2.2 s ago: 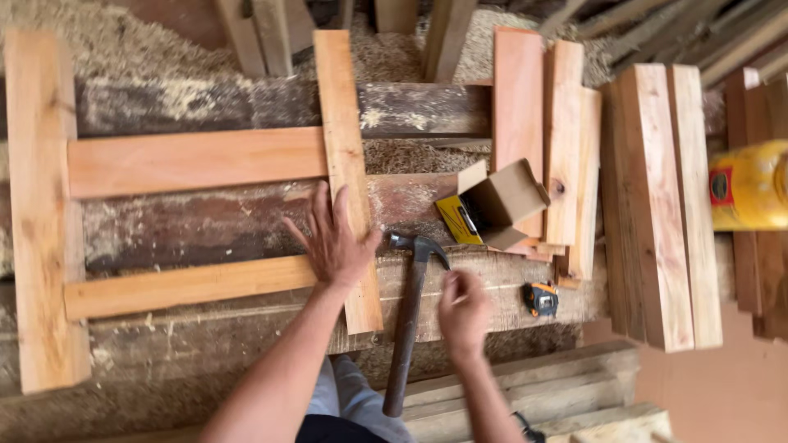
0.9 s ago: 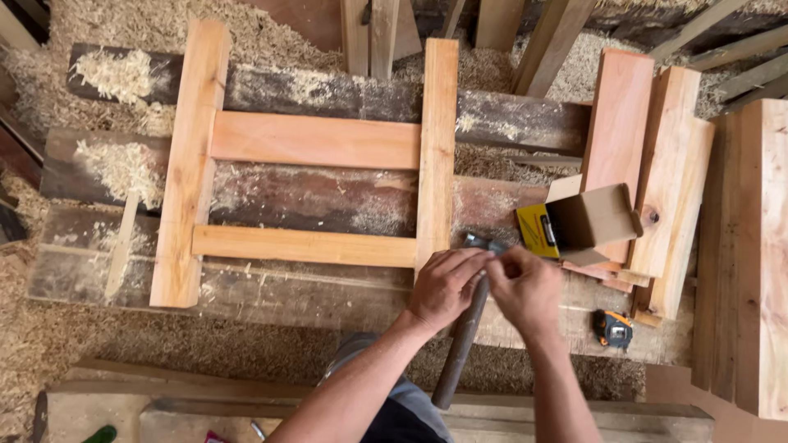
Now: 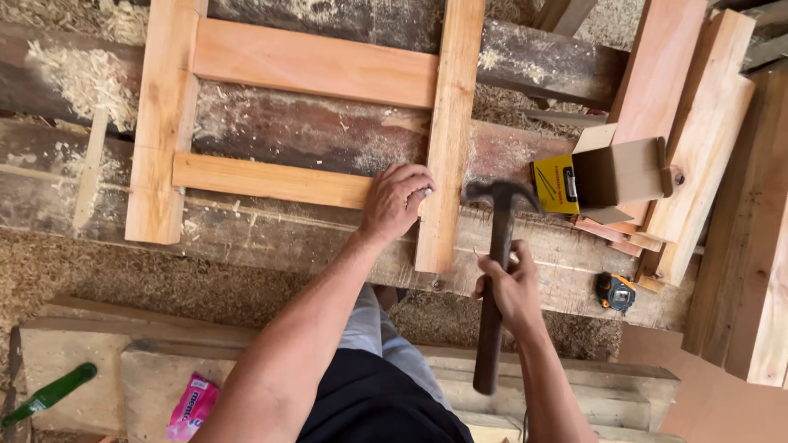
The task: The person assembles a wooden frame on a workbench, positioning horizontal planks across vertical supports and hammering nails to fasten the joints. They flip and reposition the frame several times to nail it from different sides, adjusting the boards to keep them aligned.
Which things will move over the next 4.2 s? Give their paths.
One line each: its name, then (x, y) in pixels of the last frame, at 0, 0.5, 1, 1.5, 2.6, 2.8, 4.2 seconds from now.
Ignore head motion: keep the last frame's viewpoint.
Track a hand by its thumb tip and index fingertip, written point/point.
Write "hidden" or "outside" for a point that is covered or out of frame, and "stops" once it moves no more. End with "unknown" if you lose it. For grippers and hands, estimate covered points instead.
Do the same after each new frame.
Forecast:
claw hammer with dark handle: (497, 265) (489, 248) (478, 242) (491, 267) (462, 289) (459, 286) (507, 281)
wooden frame with two crosspieces: (308, 117) (308, 117) (308, 117) (308, 117) (308, 99) (310, 98) (308, 104)
left hand: (429, 193)/(434, 190) (426, 196)/(435, 190) (438, 188)/(441, 187) (460, 231)/(423, 159) (389, 192)/(472, 170) (393, 212)/(471, 179) (391, 181)/(465, 178)
right hand: (489, 263)/(496, 253) (473, 269)/(481, 247) (472, 268)/(477, 250) (487, 260)/(480, 264) (468, 295)/(466, 283) (467, 284)/(456, 276) (513, 278)/(493, 287)

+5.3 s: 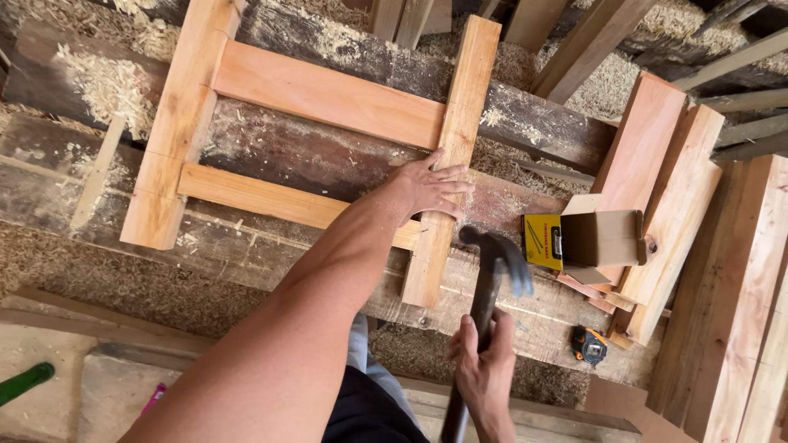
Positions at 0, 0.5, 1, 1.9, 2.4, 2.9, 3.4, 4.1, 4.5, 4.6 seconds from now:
claw hammer with dark handle: (484, 308) (529, 305) (534, 335) (450, 283) (483, 277) (453, 283) (482, 321) (455, 294) (473, 292) (467, 292)
yellow cardboard nail box: (580, 241) (580, 241) (580, 241) (580, 241) (580, 241) (580, 241) (580, 241) (580, 241) (557, 244) (554, 242)
left hand: (384, 220)/(458, 218) (389, 219)/(453, 221) (387, 224)/(455, 221) (386, 228)/(455, 220) (392, 221)/(459, 220) (386, 217)/(456, 222) (386, 228)/(456, 221) (477, 248)/(493, 213) (508, 266)/(514, 251) (499, 270)/(505, 258)
right hand: (471, 323)/(475, 323) (467, 323)/(463, 326) (467, 314)/(452, 319) (444, 304)/(449, 302) (465, 298)/(459, 303) (455, 287)/(465, 277) (483, 314)/(466, 320) (483, 279)/(474, 288) (541, 230)/(542, 226) (544, 230)/(546, 228)

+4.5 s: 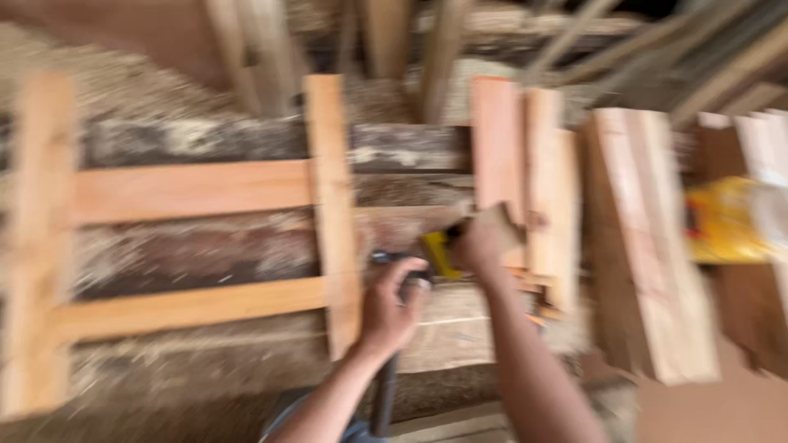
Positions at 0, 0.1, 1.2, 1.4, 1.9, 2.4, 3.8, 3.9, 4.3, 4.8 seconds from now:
claw hammer with dark handle: (394, 322) (389, 325) (389, 318) (389, 318) (406, 315) (396, 330) (407, 357) stops
small steel nail: hidden hidden (417, 268) (379, 315) (327, 289) (333, 291) stops
left hand: (420, 285)/(422, 268) (413, 292)/(416, 278) (413, 296)/(415, 284) (383, 312)/(385, 298) (330, 286)/(334, 281) (336, 290)/(342, 286) (367, 331)/(314, 258) stops
right hand: (455, 234)/(455, 230) (461, 232)/(463, 230) (463, 259)/(443, 266) (393, 305)/(385, 308) (393, 327)/(411, 319) (391, 338)/(392, 324) (411, 341)/(397, 346) (408, 334)/(393, 342) stops

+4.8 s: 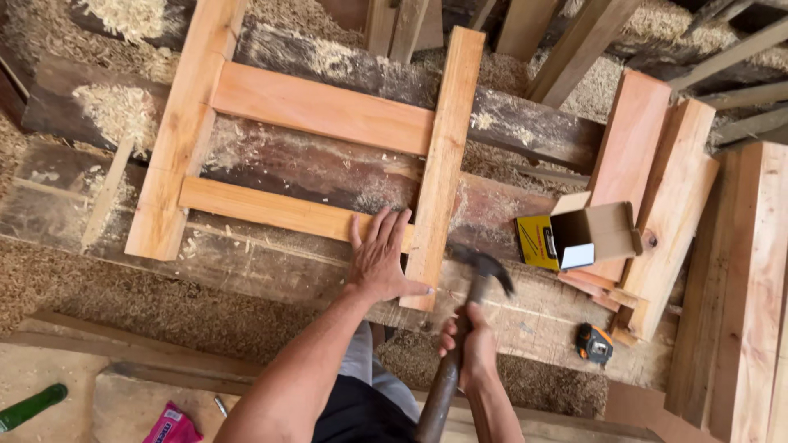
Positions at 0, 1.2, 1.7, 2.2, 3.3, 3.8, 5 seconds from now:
claw hammer with dark handle: (464, 330) (462, 307) (473, 313) (478, 301) stops
wooden frame with two crosspieces: (313, 154) (312, 156) (314, 156) (316, 158) (337, 131) (350, 96) (351, 86)
left hand: (426, 293)/(401, 210) (420, 284)/(396, 206) (405, 271)/(392, 209) (364, 219)/(353, 163) (237, 116)/(178, 113) (255, 84)/(201, 79) (367, 101)/(351, 65)
right hand: (471, 307)/(456, 314) (469, 289)/(458, 299) (467, 303)/(478, 312) (434, 237)/(459, 231) (452, 181)/(490, 170) (455, 151)/(493, 142) (455, 141)/(492, 135)

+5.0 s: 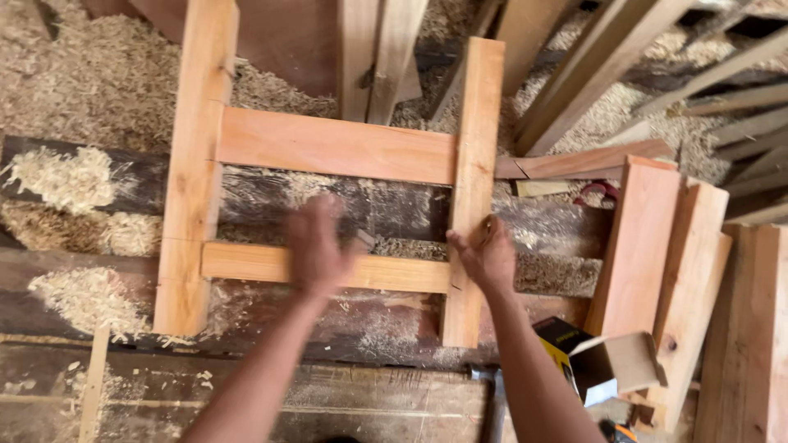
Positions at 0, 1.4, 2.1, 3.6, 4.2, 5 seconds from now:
claw hammer with dark handle: (495, 412) (505, 400) (496, 363) (581, 434) (503, 353) (470, 331)
left hand: (354, 232)/(331, 198) (424, 295)/(482, 263) (426, 299)/(487, 252) (428, 299)/(485, 253) (434, 296)/(488, 251) (431, 293)/(491, 233)
right hand: (452, 236)/(490, 221) (505, 390)/(502, 387) (478, 386)/(482, 374) (477, 379)/(481, 379) (481, 380)/(491, 367) (469, 357)/(477, 358)

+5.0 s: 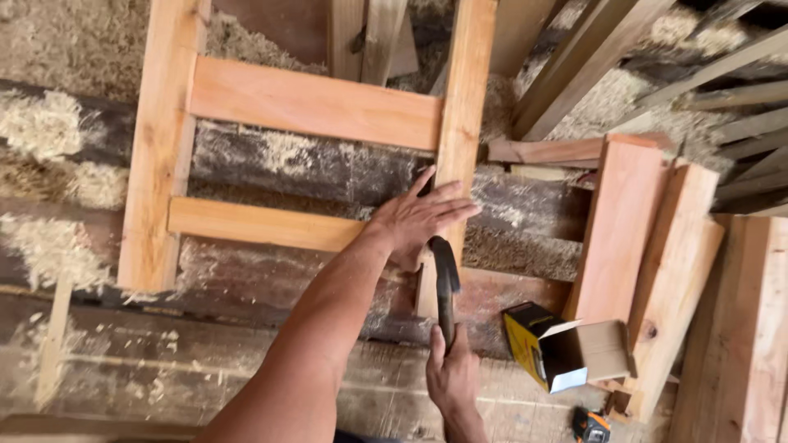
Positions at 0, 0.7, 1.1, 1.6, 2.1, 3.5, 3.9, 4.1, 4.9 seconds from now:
claw hammer with dark handle: (446, 308) (483, 316) (455, 312) (466, 323) (479, 336) (478, 277) stops
left hand: (406, 265)/(472, 206) (416, 268)/(447, 189) (413, 261)/(407, 186) (259, 191)/(186, 151) (291, 199)/(248, 155) (516, 323)/(522, 298) (527, 319)/(530, 298) (530, 319)/(535, 299) (539, 316)/(536, 305)
right hand: (442, 333)/(451, 335) (492, 324)/(472, 317) (460, 296)/(455, 297) (430, 275)/(432, 276) (454, 343)/(461, 339) (514, 311)/(511, 307) (510, 301)/(516, 301) (516, 307)/(520, 305) (571, 315)/(573, 308)

